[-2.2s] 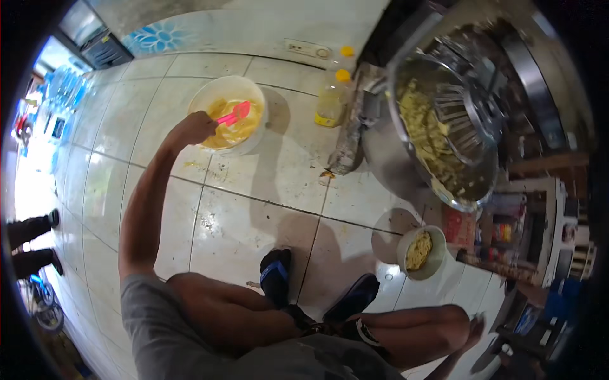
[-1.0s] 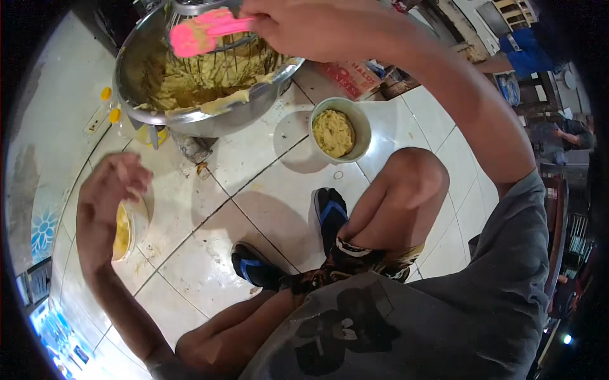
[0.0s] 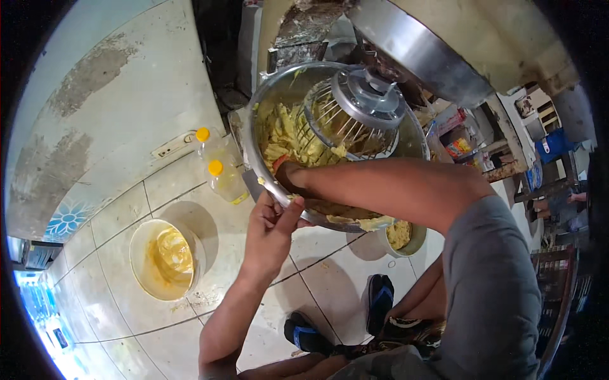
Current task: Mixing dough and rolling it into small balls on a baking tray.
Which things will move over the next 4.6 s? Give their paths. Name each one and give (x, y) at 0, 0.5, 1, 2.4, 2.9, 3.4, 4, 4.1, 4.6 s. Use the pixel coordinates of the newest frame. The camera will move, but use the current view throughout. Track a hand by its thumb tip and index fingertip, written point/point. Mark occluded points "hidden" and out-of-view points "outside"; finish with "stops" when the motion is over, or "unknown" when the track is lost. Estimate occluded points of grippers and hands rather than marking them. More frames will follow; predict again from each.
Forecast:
pink spatula: (282, 164) (287, 158) (283, 137) (423, 111) (376, 211) (374, 227) (437, 189) (452, 158) (275, 175)
left hand: (295, 203)/(299, 193) (306, 206)/(306, 199) (299, 196)/(302, 187) (221, 226)/(228, 221) (220, 231)/(224, 229) (249, 232)/(252, 232) (249, 223)/(252, 220) (256, 221)/(259, 218) (282, 240)/(286, 236)
right hand: (269, 178)/(271, 188) (272, 186)/(277, 199) (268, 145)/(270, 149) (436, 158)/(434, 149) (385, 239)/(385, 231) (395, 246)/(392, 241) (459, 228)/(449, 210) (470, 207)/(462, 184) (289, 187)/(290, 194)

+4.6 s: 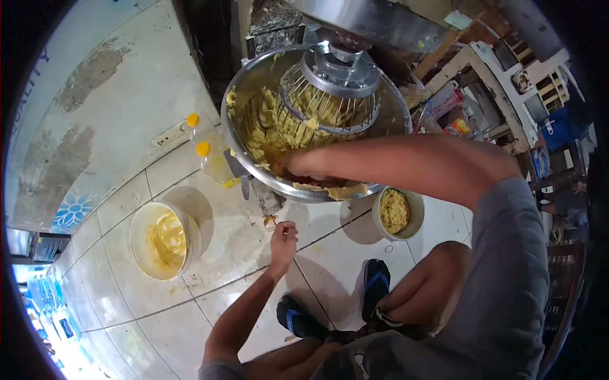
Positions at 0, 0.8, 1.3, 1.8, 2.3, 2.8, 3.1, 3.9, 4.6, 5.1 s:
pink spatula: (283, 166) (270, 142) (259, 123) (408, 150) (365, 209) (392, 198) (417, 165) (282, 203) (121, 230) hidden
pale green plastic bowl: (399, 212) (399, 212) (399, 212) (399, 212) (399, 212) (399, 212) (399, 212) (399, 212) (399, 212) (406, 201)
lump of yellow dough: (394, 211) (394, 211) (394, 211) (394, 211) (394, 211) (394, 211) (394, 211) (394, 211) (394, 211) (400, 200)
left hand: (292, 229)/(295, 225) (298, 231)/(302, 229) (296, 233)/(300, 231) (274, 233)/(278, 232) (265, 237)/(269, 238) (268, 239)/(271, 240) (274, 239)/(276, 241) (305, 226)/(313, 213) (120, 209)/(125, 208) (172, 248)/(177, 240)
right hand: (297, 177)/(298, 184) (266, 165)/(268, 171) (266, 144)/(257, 145) (431, 182)/(421, 179) (383, 222)/(382, 217) (409, 216)/(404, 210) (427, 200)/(426, 186) (327, 225)/(317, 208) (355, 227)/(359, 219) (364, 223)/(366, 216)

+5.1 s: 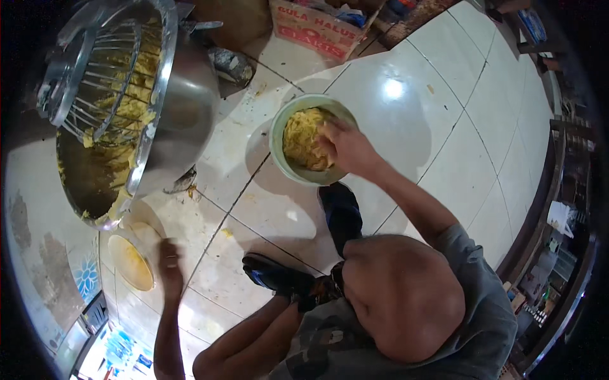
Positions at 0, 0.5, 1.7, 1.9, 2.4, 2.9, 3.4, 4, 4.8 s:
pale green plastic bowl: (314, 140) (312, 139) (319, 123) (322, 122) (327, 122) (331, 131) (332, 134) (324, 137) (316, 136)
lump of yellow dough: (307, 139) (314, 147) (313, 129) (328, 137) (324, 125) (331, 128) (328, 132) (316, 138) (314, 137)
left hand: (171, 255)/(172, 244) (287, 159)/(269, 140) (291, 149)/(278, 125) (288, 144)/(279, 119) (292, 144)/(283, 120) (291, 152)/(283, 128) (293, 158)/(283, 134) (291, 158)/(283, 136) (289, 156)/(277, 134)
right hand: (325, 143)/(325, 133) (293, 128)/(304, 121) (314, 110)/(313, 107) (305, 146)/(308, 136) (335, 143)/(336, 142) (313, 164)/(309, 158) (335, 161)/(336, 136) (328, 135)/(332, 124) (333, 173)/(331, 169)

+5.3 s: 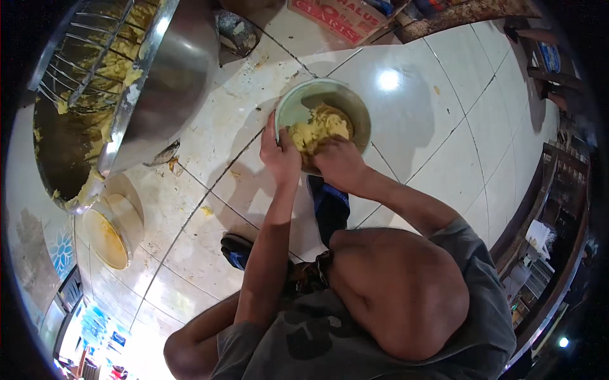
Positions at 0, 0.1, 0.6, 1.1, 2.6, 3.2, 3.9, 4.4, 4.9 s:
pale green plastic bowl: (323, 125) (330, 122) (331, 121) (333, 127) (338, 126) (331, 124) (345, 134) (327, 135) (333, 133)
lump of yellow dough: (319, 129) (325, 125) (320, 131) (327, 129) (331, 140) (324, 123) (335, 137) (317, 135) (325, 144)
left hand: (282, 134)/(274, 112) (290, 134)/(279, 112) (296, 136)/(284, 120) (293, 137)/(284, 121) (295, 125)/(291, 108) (294, 140)/(287, 127) (312, 111)/(308, 93) (288, 135)/(277, 123) (296, 117)/(291, 102)
right hand: (313, 153)/(316, 150) (326, 142)/(326, 138) (324, 111)/(326, 112) (336, 160)/(340, 158) (309, 115)/(314, 115) (330, 134)/(330, 132) (341, 148)/(340, 142) (329, 148)/(333, 137) (327, 156)/(326, 153)

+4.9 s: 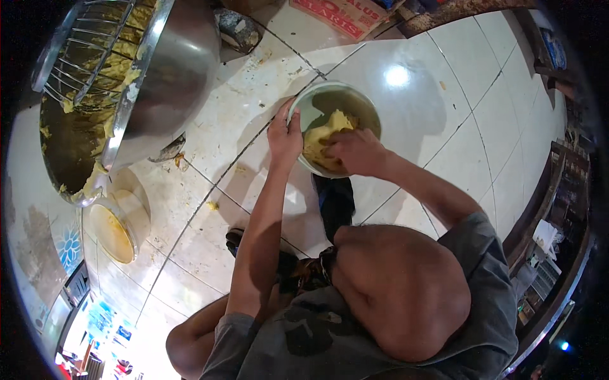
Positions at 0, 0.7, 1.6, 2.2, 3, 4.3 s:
pale green plastic bowl: (334, 128) (334, 127) (322, 119) (338, 123) stops
lump of yellow dough: (326, 140) (321, 137) (315, 121) (326, 132) (330, 124) (331, 115)
left hand: (296, 114)/(291, 98) (294, 119)/(288, 104) (286, 123)/(278, 110) (299, 122)/(294, 106) (297, 122)/(291, 103) (299, 127)/(288, 110)
right hand: (329, 151)/(327, 148) (313, 108)/(318, 108) (328, 111)/(329, 101) (326, 119)/(327, 111) (345, 146)/(343, 144) (334, 148)/(330, 143)

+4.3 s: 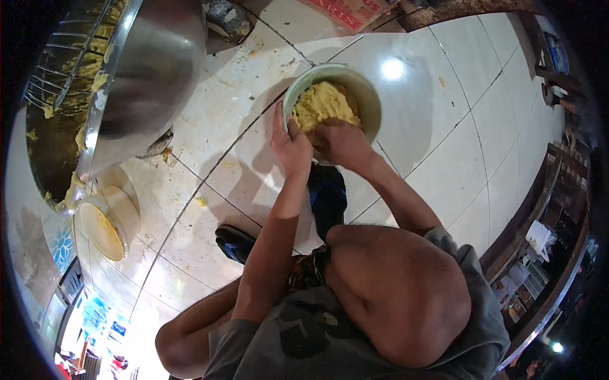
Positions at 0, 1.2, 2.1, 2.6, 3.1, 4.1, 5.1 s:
pale green plastic bowl: (332, 113) (325, 113) (314, 119) (318, 117) stops
lump of yellow dough: (324, 108) (315, 111) (307, 120) (311, 117) (308, 120) (307, 119) (315, 120)
left hand: (291, 120)/(279, 102) (289, 120)/(279, 104) (274, 125)/(265, 108) (282, 128)/(270, 111) (285, 131)/(273, 110) stops
right hand: (326, 142)/(321, 137) (335, 137)/(330, 136) (342, 128)/(328, 119) (320, 156)/(310, 145) (335, 118)/(331, 104) (315, 125)/(310, 107) (342, 124)/(347, 104)

